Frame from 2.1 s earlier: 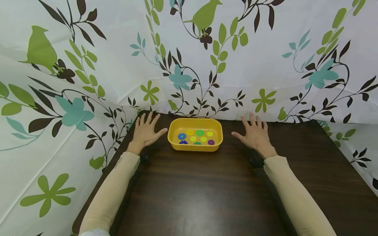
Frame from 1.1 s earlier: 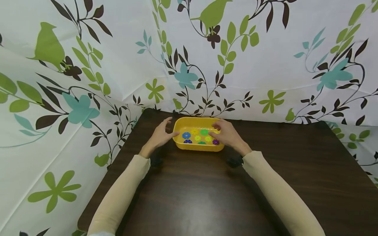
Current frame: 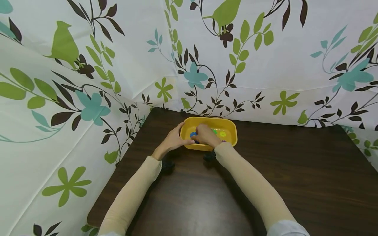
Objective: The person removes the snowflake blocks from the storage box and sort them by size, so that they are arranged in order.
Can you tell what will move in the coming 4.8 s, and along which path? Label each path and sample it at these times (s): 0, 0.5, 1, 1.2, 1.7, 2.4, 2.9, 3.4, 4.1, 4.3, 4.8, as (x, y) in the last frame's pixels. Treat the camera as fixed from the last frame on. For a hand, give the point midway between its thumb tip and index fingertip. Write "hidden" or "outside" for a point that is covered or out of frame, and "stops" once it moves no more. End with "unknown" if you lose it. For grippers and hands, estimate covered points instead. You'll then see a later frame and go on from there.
light blue snowflake block: (194, 135) (193, 135) (195, 131) (198, 131) (211, 131) (235, 137) (245, 139) (243, 142) stops
right hand: (193, 139) (192, 139) (194, 135) (198, 136) (210, 137) (233, 139) (244, 141) (243, 145) stops

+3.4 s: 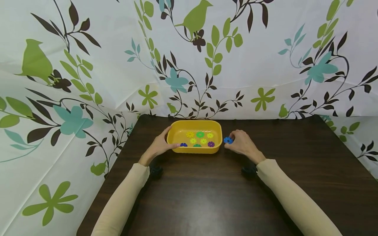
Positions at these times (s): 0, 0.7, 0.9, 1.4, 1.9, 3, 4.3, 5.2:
right hand: (228, 143) (226, 146) (226, 146) (226, 145) (228, 140) (197, 135) (187, 139) (187, 138)

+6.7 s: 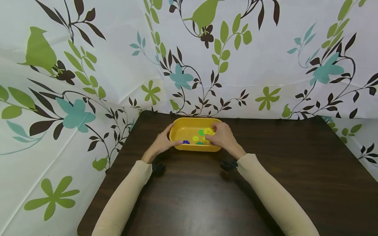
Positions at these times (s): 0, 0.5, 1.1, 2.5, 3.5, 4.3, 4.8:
yellow snowflake block: (209, 132) (220, 133) (233, 136) (239, 141) stops
right hand: (208, 133) (221, 135) (234, 138) (240, 143) (241, 138) (227, 132) (216, 132)

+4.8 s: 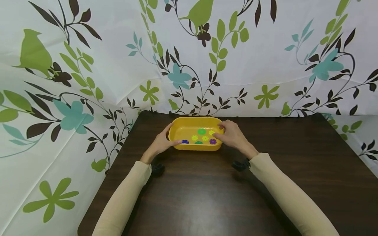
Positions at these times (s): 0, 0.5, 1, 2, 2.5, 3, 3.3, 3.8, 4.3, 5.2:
green snowflake block: (202, 132) (202, 132) (202, 132) (201, 131) (201, 131) (201, 130) (201, 130) (203, 128) (207, 130) (222, 132)
right hand: (215, 131) (207, 131) (203, 131) (201, 135) (201, 135) (201, 135) (201, 134) (202, 133) (206, 131) (223, 134)

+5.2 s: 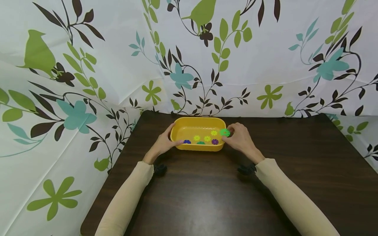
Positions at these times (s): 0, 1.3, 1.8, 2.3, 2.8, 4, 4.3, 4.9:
green snowflake block: (224, 132) (252, 140) stops
right hand: (225, 135) (252, 141) (253, 142) (253, 142) (253, 139) (211, 134) (201, 136) (189, 140)

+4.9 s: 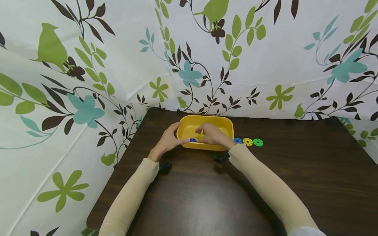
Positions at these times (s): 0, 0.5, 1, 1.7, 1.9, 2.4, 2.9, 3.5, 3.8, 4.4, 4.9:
dark blue snowflake block: (193, 140) (193, 140) (193, 140) (193, 140) (194, 140) (194, 140) (196, 139) (201, 137) (206, 135) (223, 135) (240, 138)
right hand: (195, 139) (193, 140) (192, 142) (192, 142) (192, 142) (193, 143) (193, 143) (198, 139) (204, 138) (222, 137) (241, 139)

